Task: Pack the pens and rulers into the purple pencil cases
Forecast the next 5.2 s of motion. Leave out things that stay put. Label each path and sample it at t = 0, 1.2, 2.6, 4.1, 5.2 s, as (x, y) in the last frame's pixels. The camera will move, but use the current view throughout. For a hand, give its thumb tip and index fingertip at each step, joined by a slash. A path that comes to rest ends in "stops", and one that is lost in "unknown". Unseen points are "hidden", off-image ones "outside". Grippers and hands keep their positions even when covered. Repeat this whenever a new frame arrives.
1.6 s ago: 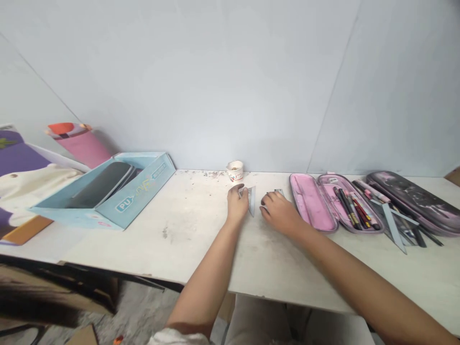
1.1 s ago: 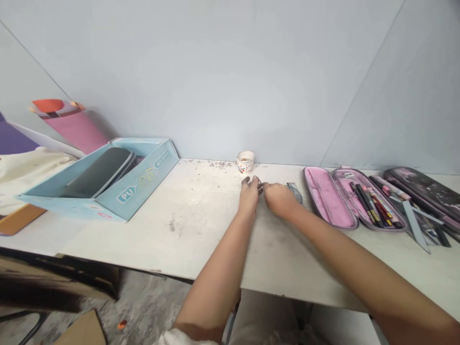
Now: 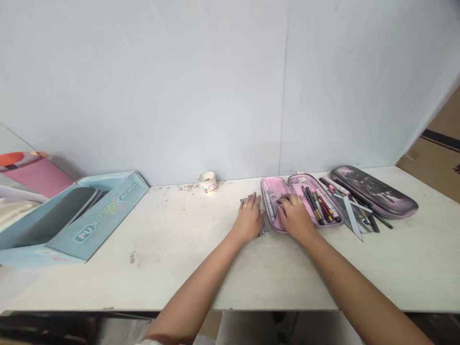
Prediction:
clear protractor: hidden (238, 200) (280, 206) hidden hidden
grey rulers: (253, 213) (253, 213) (250, 216) (259, 218) (278, 209)
left hand: (263, 212)/(262, 197) (238, 217)/(237, 200) (250, 225)/(250, 210) (253, 227)/(258, 220) (260, 219)/(271, 210)
right hand: (280, 207)/(277, 202) (244, 203)/(242, 193) unknown

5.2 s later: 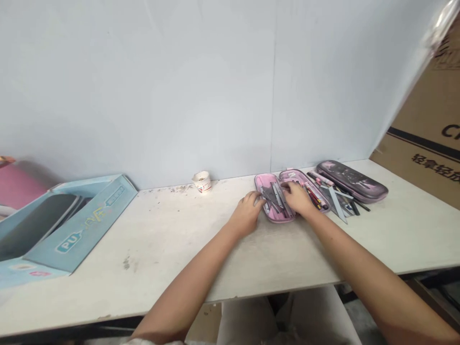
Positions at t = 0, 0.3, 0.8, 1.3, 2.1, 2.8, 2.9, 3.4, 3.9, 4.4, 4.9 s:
purple pencil case: (287, 196) (286, 197) (274, 204) (252, 194) (259, 206) (257, 209) (248, 210) (270, 193) (334, 188) (262, 199) (160, 233)
left hand: (256, 213)/(266, 203) (259, 220)/(267, 213) (287, 223)/(285, 193) (255, 182)/(246, 183) (283, 199)/(266, 195) (243, 193)/(245, 192) (222, 197)/(230, 193) (243, 166)/(253, 170) (308, 155)/(317, 158) (262, 213)/(251, 199) (156, 239)/(152, 227)
right hand: (285, 189)/(281, 185) (314, 188)/(310, 184) (289, 183)/(282, 188) (273, 206)/(272, 197) (280, 186)/(281, 195) (268, 195)/(268, 195) (268, 195)/(267, 195) (285, 194)/(283, 177) (351, 180)/(355, 161) (267, 211)/(272, 193) unknown

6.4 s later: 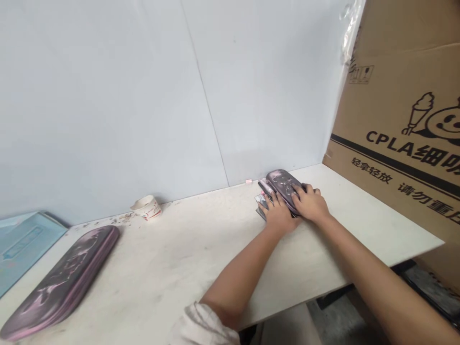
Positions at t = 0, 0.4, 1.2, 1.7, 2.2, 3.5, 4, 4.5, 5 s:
purple pencil case: (287, 190) (254, 199) (217, 197) (187, 210) (194, 215) (208, 214) (193, 198) (194, 208) (188, 206)
pile of pens and rulers: (269, 202) (226, 215) (170, 267) stops
left hand: (299, 217)/(279, 194) (256, 233)/(242, 206) (206, 233)/(200, 210) (180, 229)/(176, 212) (190, 231)/(192, 215) (193, 227)/(192, 213) (179, 224)/(179, 208) (192, 225)/(191, 218) (189, 218)/(192, 218)
right hand: (293, 195)/(293, 185) (252, 209)/(257, 197) (215, 230)/(224, 202) (218, 226)/(224, 213) (220, 225)/(221, 224) unknown

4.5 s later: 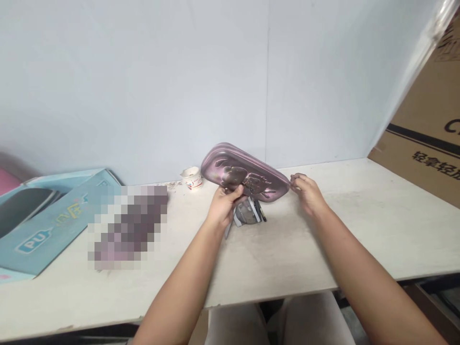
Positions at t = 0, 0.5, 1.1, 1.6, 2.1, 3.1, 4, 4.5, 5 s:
purple pencil case: (245, 173) (239, 171) (243, 181) (244, 183) (274, 178) (315, 191) stops
thick pink pen: hidden hidden hidden hidden hidden (240, 184) (237, 182) (240, 194) (236, 197)
left hand: (246, 187)/(241, 183) (240, 182)/(242, 183) (240, 179)/(244, 180) (244, 183)/(241, 178) (251, 188)/(246, 178) (288, 228)/(293, 211) (238, 204)/(232, 197) (243, 199)/(243, 184) (235, 188)/(242, 189)

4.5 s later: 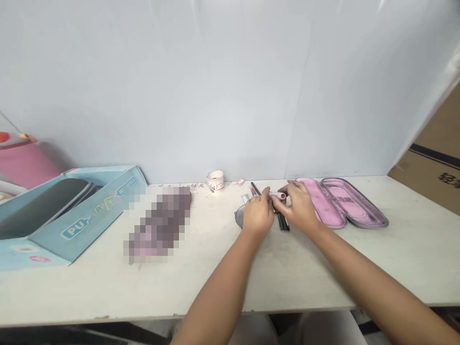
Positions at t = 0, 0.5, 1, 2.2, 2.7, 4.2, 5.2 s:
thick pink pen: (277, 196) (272, 199) (293, 211) (259, 204) (264, 204) hidden (287, 199)
left hand: (271, 203)/(270, 189) (264, 191)/(270, 193) (288, 199)/(289, 206) (260, 187)/(264, 197) (263, 190)/(267, 199) (282, 204)/(287, 194) (288, 207)/(288, 199)
right hand: (274, 198)/(277, 198) (279, 213)/(269, 207) (287, 196)/(279, 191) (293, 208)/(289, 207) (286, 223)/(282, 209) (298, 194)/(297, 192) (291, 195)/(289, 191)

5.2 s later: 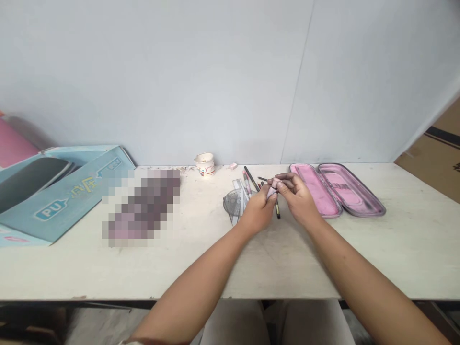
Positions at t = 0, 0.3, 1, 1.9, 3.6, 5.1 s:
thick pink pen: (272, 189) (273, 189) (269, 190) (241, 194) (266, 193) (243, 193)
black marker pens: hidden hidden (273, 197) (255, 204) hidden (257, 202)
left hand: (277, 195)/(278, 187) (276, 194)/(277, 185) (266, 180)/(271, 189) (231, 173)/(241, 180) unknown
right hand: (280, 183)/(279, 179) (280, 184)/(280, 182) (272, 202)/(267, 179) (266, 194)/(256, 202) (276, 186)/(271, 182) (265, 192)/(255, 202)

